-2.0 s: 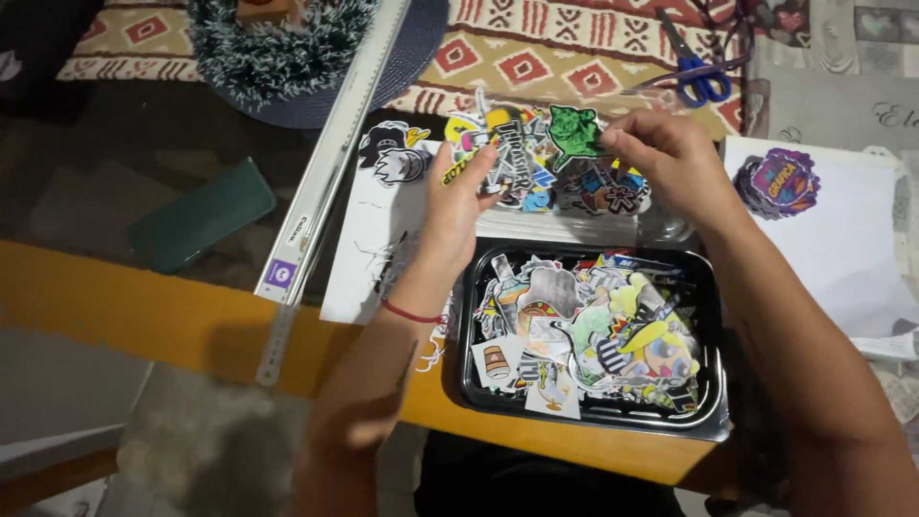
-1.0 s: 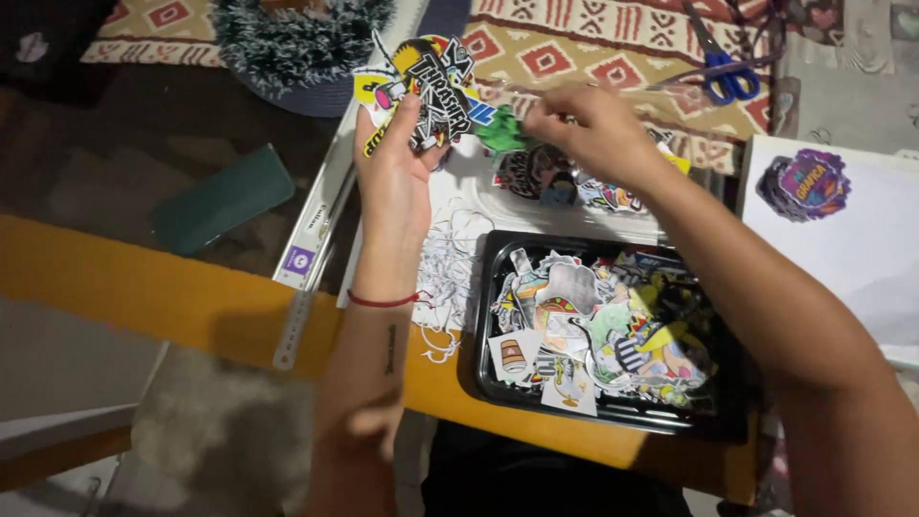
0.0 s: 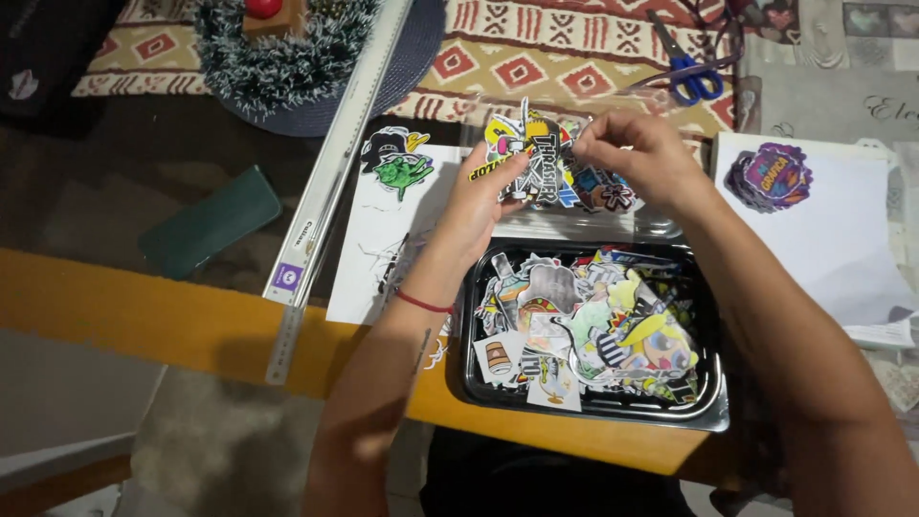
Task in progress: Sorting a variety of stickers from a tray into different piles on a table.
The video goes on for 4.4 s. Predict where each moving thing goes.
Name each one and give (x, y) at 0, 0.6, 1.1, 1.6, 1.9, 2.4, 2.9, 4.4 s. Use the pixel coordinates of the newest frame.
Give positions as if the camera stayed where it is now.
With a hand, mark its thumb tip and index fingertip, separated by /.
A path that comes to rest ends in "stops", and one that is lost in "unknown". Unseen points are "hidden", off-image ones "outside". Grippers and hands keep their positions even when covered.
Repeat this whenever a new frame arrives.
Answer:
bunch of assorted stickers: (523, 155) (533, 147) (534, 147) (529, 140) (512, 133) (501, 129) (505, 133) (524, 150)
black Thrasher star sticker: (543, 168) (556, 162) (557, 164) (587, 132) (614, 143) hidden hidden hidden
yellow Dunlop sticker: (491, 168) (507, 150) (510, 154) (516, 134) (502, 130) (489, 131) (494, 133) (518, 147)
left hand: (518, 158)/(506, 148) (538, 147)/(518, 131) (548, 156)/(523, 134) (536, 148)/(520, 130) (527, 143)/(507, 119) (502, 143)/(484, 127) (507, 143)/(492, 128) (539, 169)/(525, 150)
right hand: (575, 152)/(577, 147) (569, 158)/(579, 137) (568, 160)/(577, 135) (615, 116)/(616, 127) (638, 120)/(644, 138) (642, 131)/(634, 94) (615, 130)/(610, 101) (555, 163)/(558, 123)

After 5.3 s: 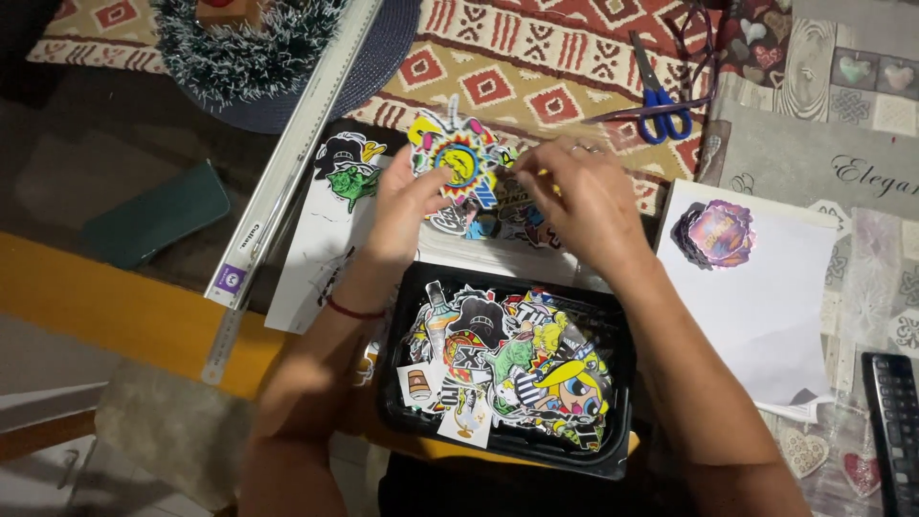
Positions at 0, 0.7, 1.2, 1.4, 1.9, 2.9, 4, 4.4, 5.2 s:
bunch of assorted stickers: (451, 155) (485, 163) (475, 172) (475, 168) (476, 165) (478, 158) (464, 146) (456, 147) (491, 158)
yellow and blue sun sticker: (458, 164) (500, 169) (510, 159) (507, 161) (409, 172) (333, 189) stops
red and blue Amsoil sticker: (484, 192) (499, 204) (510, 213) (511, 209) (504, 199) (490, 178) (504, 187) (567, 200) hidden
teal cartoon sticker with antennae: hidden hidden hidden hidden hidden (484, 140) (468, 134) (463, 137) (499, 153)
left hand: (450, 169)/(440, 143) (472, 181)/(472, 158) (468, 178)/(472, 152) (467, 178)/(469, 154) (492, 172)/(487, 157) (472, 168)/(458, 134) (459, 162)/(440, 123) (451, 163)/(431, 122) (476, 174)/(466, 138)
right hand: (520, 183)/(525, 179) (498, 192)/(526, 161) (510, 161)/(516, 165) (505, 161)/(511, 164) (404, 171)/(397, 143) (505, 202)/(508, 207) (527, 209)/(533, 218) (586, 196)/(601, 191) (532, 179)/(533, 165)

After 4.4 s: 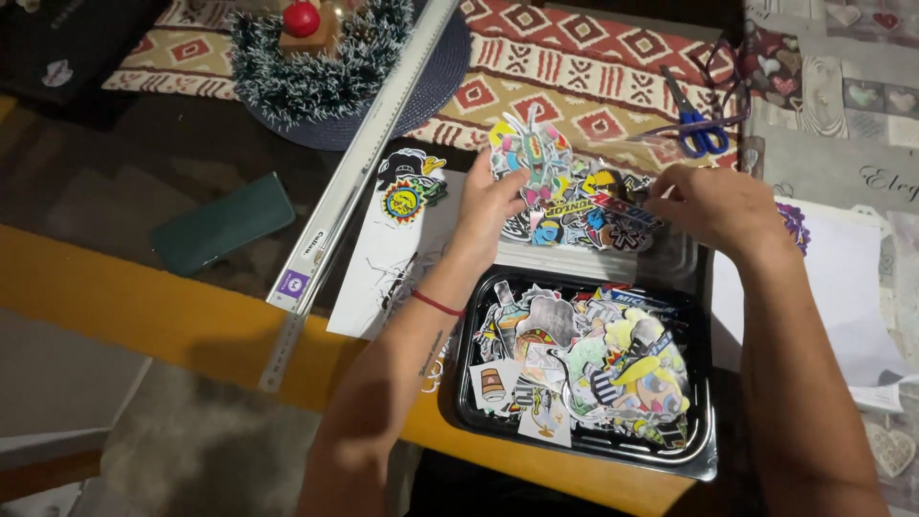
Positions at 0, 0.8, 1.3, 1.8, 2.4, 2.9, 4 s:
bunch of assorted stickers: (528, 158) (552, 173) (565, 193) (561, 192) (556, 193) (551, 186) (562, 182)
teal cartoon sticker with antennae: (536, 149) (561, 168) (593, 200) (606, 199) (613, 194) (615, 196) hidden
left hand: (529, 170)/(500, 140) (541, 186)/(527, 157) (578, 207)/(575, 179) (565, 199)/(537, 162) (557, 196)/(549, 167) (547, 191)/(532, 159) (558, 187)/(555, 160)
right hand: (648, 204)/(658, 201) (607, 182)/(609, 169) (601, 177)/(604, 146) (627, 167)/(621, 158) (636, 161)/(628, 154) (647, 159)/(628, 154) (585, 201)/(598, 138)

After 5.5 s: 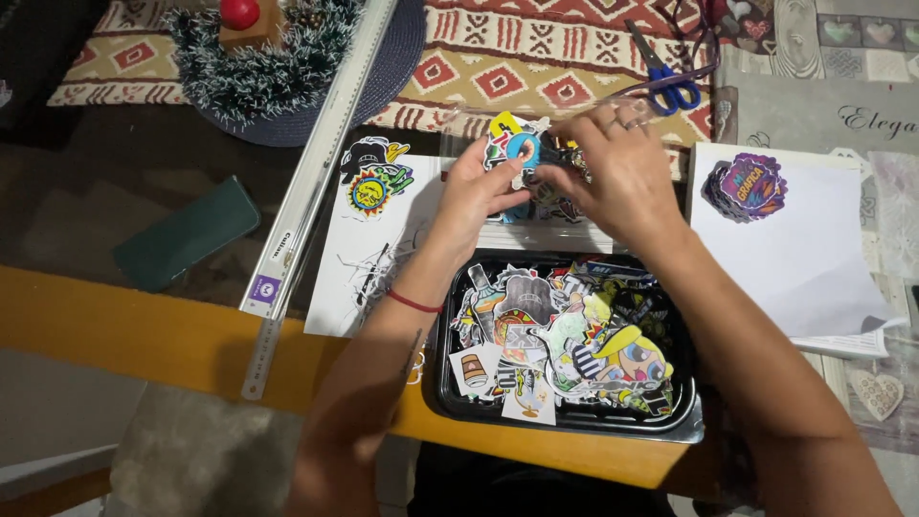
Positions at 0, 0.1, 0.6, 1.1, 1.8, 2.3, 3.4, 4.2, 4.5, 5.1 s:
bunch of assorted stickers: (514, 149) (517, 149) (513, 155) (502, 146) (503, 145) (489, 139) (497, 154) (523, 161) stops
round blue cartoon sticker: (524, 151) (529, 150) (534, 161) (580, 139) hidden hidden hidden hidden hidden hidden
black and white lettering sticker: hidden hidden hidden (517, 162) (518, 162) (584, 180) hidden hidden hidden hidden
yellow Dunlop sticker: (505, 126) (512, 124) (503, 135) (488, 131) (494, 130) (486, 134) (541, 112) (559, 165) stops
grey and orange duck sticker: hidden hidden hidden hidden (517, 131) (499, 123) (511, 141) (539, 153) (533, 147) (566, 112)
red and white Castrol sticker: hidden hidden hidden hidden hidden (492, 154) (503, 178) (526, 192) stops
left hand: (519, 160)/(510, 136) (526, 161)/(516, 135) (510, 150)/(513, 143) (488, 142)/(489, 129) (484, 135)/(486, 132) (465, 132)/(463, 124) (485, 151)/(480, 127) (520, 157)/(488, 139) (501, 159)/(499, 139) (511, 158)/(488, 138)
right hand: (543, 171)/(553, 131) (540, 175)/(556, 133) (553, 164)/(558, 154) (602, 131)/(599, 131) (552, 175)/(567, 161) (593, 160)/(611, 151) (591, 129)/(588, 135) (544, 165)/(573, 138) (573, 141)/(579, 134) (593, 105)/(601, 107)

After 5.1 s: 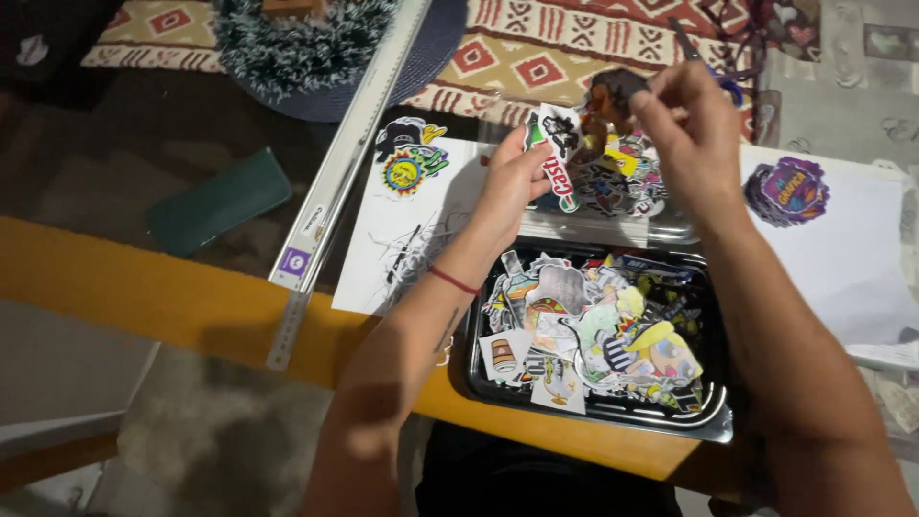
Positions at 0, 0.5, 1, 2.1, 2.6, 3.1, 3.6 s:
bunch of assorted stickers: (554, 149) (552, 169) (555, 147) (538, 137) (524, 135) hidden hidden
grey and orange duck sticker: (615, 101) (416, 137) (410, 163) stops
red and white Castrol sticker: (557, 178) (545, 178) (546, 176) (546, 166) (531, 173) (526, 190) (526, 190)
white sticker with black figure: (560, 129) (558, 128) (555, 126) (609, 164) (609, 164) (609, 164) hidden
red and yellow flame sticker: hidden hidden (582, 129) (574, 122) (587, 112) (593, 123) (565, 147)
green alien sticker: hidden hidden hidden (532, 122) (522, 121) (520, 129) (491, 120)
left hand: (550, 146)/(523, 126) (532, 160)/(548, 125) (544, 141)/(521, 122) (537, 134)/(528, 112) (533, 142)/(517, 107) (514, 122)/(524, 97) (491, 110)/(509, 93)
right hand: (644, 95)/(651, 98) (434, 92)/(424, 63) (588, 83)/(589, 81) (592, 125)/(589, 132) (614, 113)/(614, 121) (621, 122)/(619, 130) (594, 151)/(587, 139)

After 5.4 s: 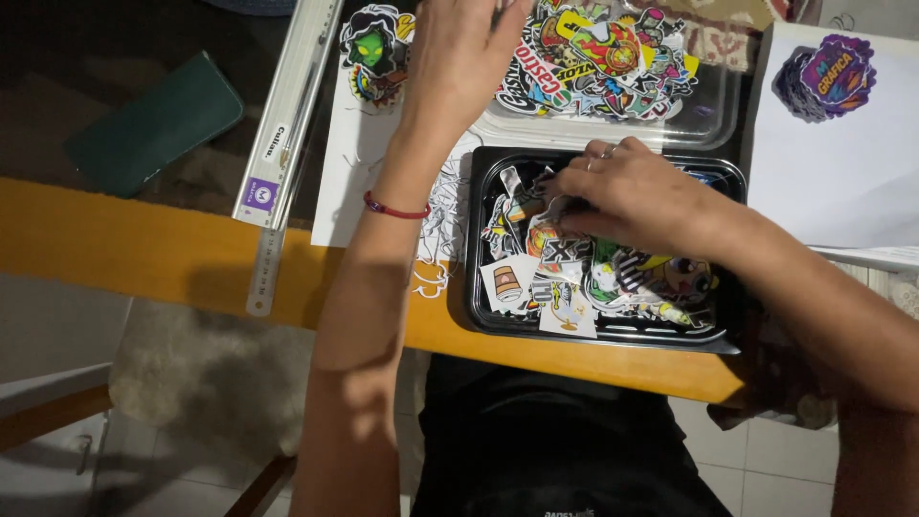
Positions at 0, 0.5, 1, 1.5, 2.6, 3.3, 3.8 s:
red and yellow flame sticker: (551, 238) (594, 72) (539, 58) hidden (548, 72) hidden hidden
black spiky Gengar sticker: (566, 205) (655, 44) (652, 9) (604, 14) (382, 24) stops
red hand sticker: hidden hidden hidden hidden hidden (591, 131) (630, 15)
left hand: outside/(505, 6) (592, 61)/(593, 48) (531, 29)/(541, 15) (573, 29)/outside (535, 29)/outside (578, 98)/(580, 69) (581, 78)/(582, 83)
right hand: (564, 230)/(552, 194) (636, 54)/(632, 47) (687, 4)/(678, 9) (641, 23)/(613, 13) (565, 215)/(547, 170) (616, 130)/(607, 109) (657, 32)/(677, 9)

